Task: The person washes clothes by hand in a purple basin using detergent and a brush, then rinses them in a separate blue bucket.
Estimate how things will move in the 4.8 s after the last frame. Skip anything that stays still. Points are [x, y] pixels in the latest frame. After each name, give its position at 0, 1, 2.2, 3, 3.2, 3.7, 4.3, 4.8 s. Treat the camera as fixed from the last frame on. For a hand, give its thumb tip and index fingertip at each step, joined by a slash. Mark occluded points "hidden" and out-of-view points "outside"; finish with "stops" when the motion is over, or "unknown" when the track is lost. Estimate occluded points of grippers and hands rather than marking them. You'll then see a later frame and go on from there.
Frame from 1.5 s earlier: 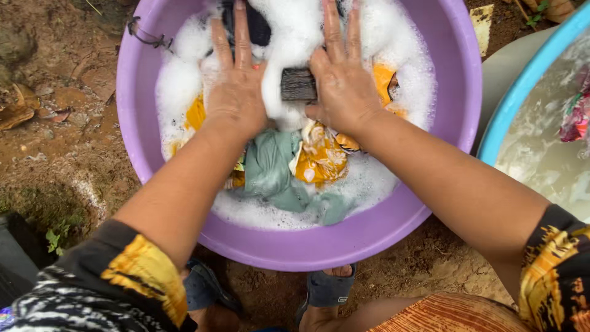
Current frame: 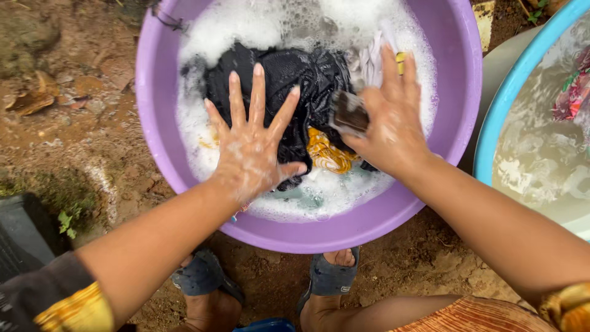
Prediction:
dark scrub brush: [349, 113] [338, 47] [319, 128] [341, 91] [346, 81] [549, 112] [325, 115] [358, 118]
pale pink printed garment: hidden hidden [340, 49] [329, 42] [326, 40] [419, 96] [329, 71] [333, 46]
black garment: [281, 88] [277, 74] [262, 77] [208, 74] [232, 70] [247, 73] stops
left hand: [306, 169]/[296, 86] [288, 98]/[278, 71] [296, 150]/[306, 66] [279, 94]/[294, 65] [282, 107]/[292, 81] [359, 117]/[354, 109] [290, 112]/[302, 60] [298, 96]/[315, 62]
right hand: [346, 135]/[359, 101] [335, 84]/[345, 63] [332, 139]/[333, 116] [319, 95]/[329, 67] [334, 113]/[347, 84] [508, 110]/[528, 81] [335, 136]/[340, 105] [342, 105]/[344, 77]

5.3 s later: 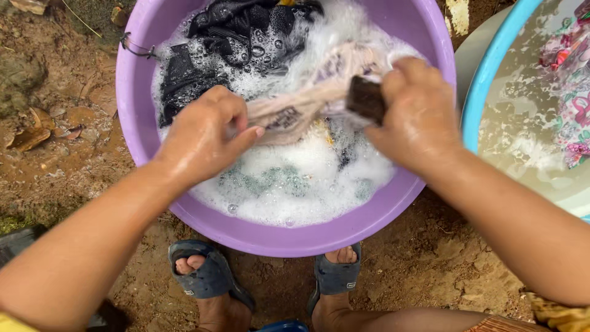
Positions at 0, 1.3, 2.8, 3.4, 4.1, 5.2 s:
dark scrub brush: [366, 99] [476, 95] [364, 87] [351, 103] [346, 112] [326, 133]
pale pink printed garment: [309, 97] [345, 138] [298, 140] [297, 129] [317, 121] [309, 129]
left hand: [268, 139]/[246, 124] [370, 75]/[360, 77] [268, 136]/[260, 129] [279, 92]/[271, 98] [293, 153]/[280, 136] [292, 143]/[284, 139]
right hand: [370, 135]/[389, 119] [392, 162]/[388, 99] [348, 136]/[357, 94] [346, 141]/[351, 100] [321, 132]/[323, 103] [320, 140]/[329, 112]

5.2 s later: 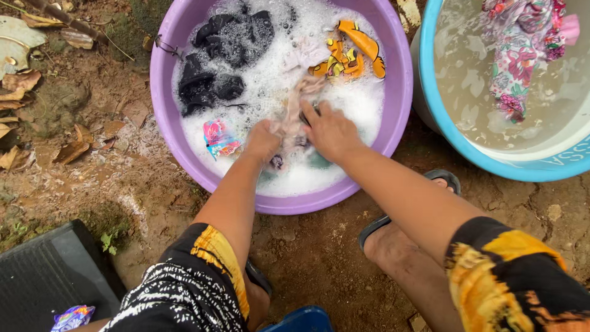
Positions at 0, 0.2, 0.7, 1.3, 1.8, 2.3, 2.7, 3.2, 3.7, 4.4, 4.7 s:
dark scrub brush: [309, 114] [301, 115] [280, 116] [288, 100] [299, 98] [311, 61] [351, 85] [315, 106] [326, 124] [335, 138] [333, 117]
pale pink printed garment: [295, 115] [289, 131] [295, 101] [304, 90] [305, 139] [305, 125] [320, 109] [286, 106] [286, 106] [275, 154] [292, 106]
left hand: [282, 130]/[276, 130] [280, 126]/[282, 127] [284, 95]/[297, 102] [292, 88]/[310, 93] [295, 86]/[309, 89] [302, 72]/[313, 83] [324, 46]/[344, 67] [270, 118]/[264, 111] [281, 124]/[273, 122] [290, 138]/[280, 132] [295, 81]/[289, 95]
right hand: [304, 120]/[309, 97] [302, 121]/[303, 109] [283, 108]/[289, 94] [297, 87]/[302, 72] [294, 73]/[296, 60] [309, 60]/[308, 50] [337, 39]/[325, 40] [310, 119]/[308, 96] [313, 125]/[308, 102] [322, 150]/[315, 127] [318, 118]/[320, 98]

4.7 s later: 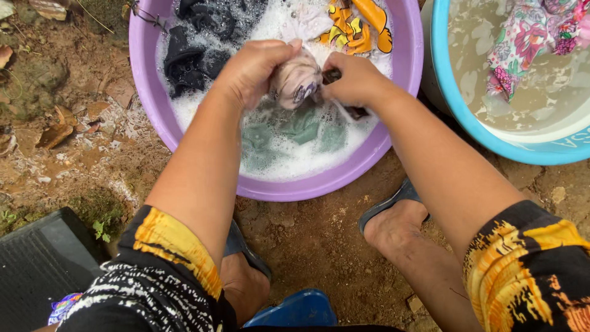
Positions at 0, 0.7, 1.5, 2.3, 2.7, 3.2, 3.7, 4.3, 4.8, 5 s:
dark scrub brush: [341, 92] [325, 101] [309, 76] [345, 56] [334, 59] [319, 61] [303, 65] [288, 69] [275, 73] [312, 56]
pale pink printed garment: [297, 79] [285, 99] [313, 107] [306, 76] [291, 82] [310, 54] [307, 95] [303, 105] [302, 54] [318, 96]
left hand: [301, 50]/[294, 66] [283, 88]/[284, 89] [292, 57]/[313, 61] [291, 20]/[322, 35] [274, 116]/[265, 113] [280, 43]/[299, 58] [283, 45]/[303, 49] [285, 48]/[302, 49] [279, 35]/[303, 40] [290, 38]/[309, 41]
right hand: [325, 92]/[327, 71] [310, 81]/[308, 80] [300, 43]/[302, 33] [339, 28]/[339, 13] [312, 117]/[303, 84] [297, 74]/[297, 46] [289, 26]/[295, 11] [287, 31]/[290, 16] [288, 67]/[292, 42] [295, 9]/[296, 2]

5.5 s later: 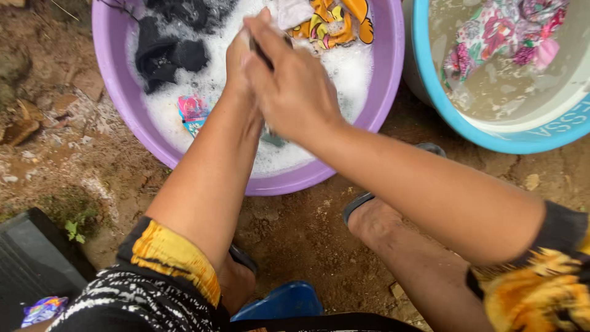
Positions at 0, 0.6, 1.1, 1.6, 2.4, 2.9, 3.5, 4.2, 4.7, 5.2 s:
dark scrub brush: [261, 52] [303, 51] [335, 51] [301, 86] [381, 33] [301, 83] [355, 54] [326, 93] [288, 102] [287, 95]
pale pink printed garment: [304, 98] [303, 108] [295, 68] [282, 83] [296, 47] [275, 73] [276, 68] [269, 74] [265, 72] [269, 81]
left hand: [262, 24]/[285, 18] [287, 28]/[308, 32] outside/[312, 3] [265, 107]/[265, 105] [277, 21]/[244, 22] [259, 100]/[251, 91] [281, 67]/[252, 57] [268, 82]/[254, 70] [275, 97]/[254, 73] [257, 101]/[249, 82]
right hand: [265, 40]/[272, 12] [295, 4]/[299, 5] [316, 7]/[305, 11] [300, 113]/[301, 75] [360, 33]/outside [315, 97]/[295, 60] [331, 66]/[317, 18] [307, 69]/[303, 79] [292, 120]/[292, 109] [293, 116]/[289, 97]

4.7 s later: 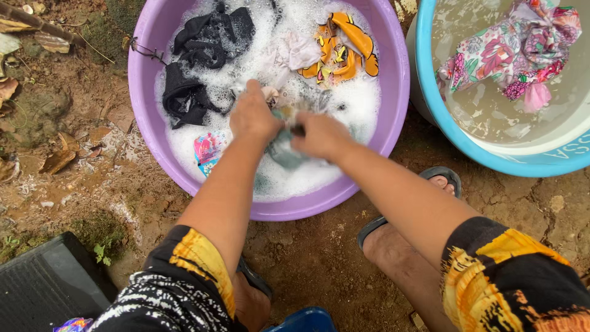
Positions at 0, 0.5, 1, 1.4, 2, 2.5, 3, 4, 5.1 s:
dark scrub brush: [296, 124] [294, 118] [326, 122] [355, 80] [359, 98] [404, 77] [343, 101] [277, 121] [353, 60]
pale pink printed garment: [274, 98] [278, 106] [271, 104] [295, 82] [282, 90] [311, 73] [291, 100] [269, 130] [306, 94]
left hand: [284, 120]/[263, 99] [267, 124]/[259, 107] [289, 101]/[291, 67] [279, 74]/[271, 68] [269, 63]/[259, 52] [317, 76]/[310, 47] [294, 104]/[282, 95] [274, 57]/[294, 67] [331, 76]/[319, 82]
right hand: [300, 142]/[300, 131] [300, 138]/[297, 119] [306, 109]/[293, 79] [332, 71]/[325, 51] [327, 88]/[323, 78] [369, 52]/[356, 35] [320, 86]/[317, 73] [275, 79]/[278, 57] [343, 40]/[336, 24]

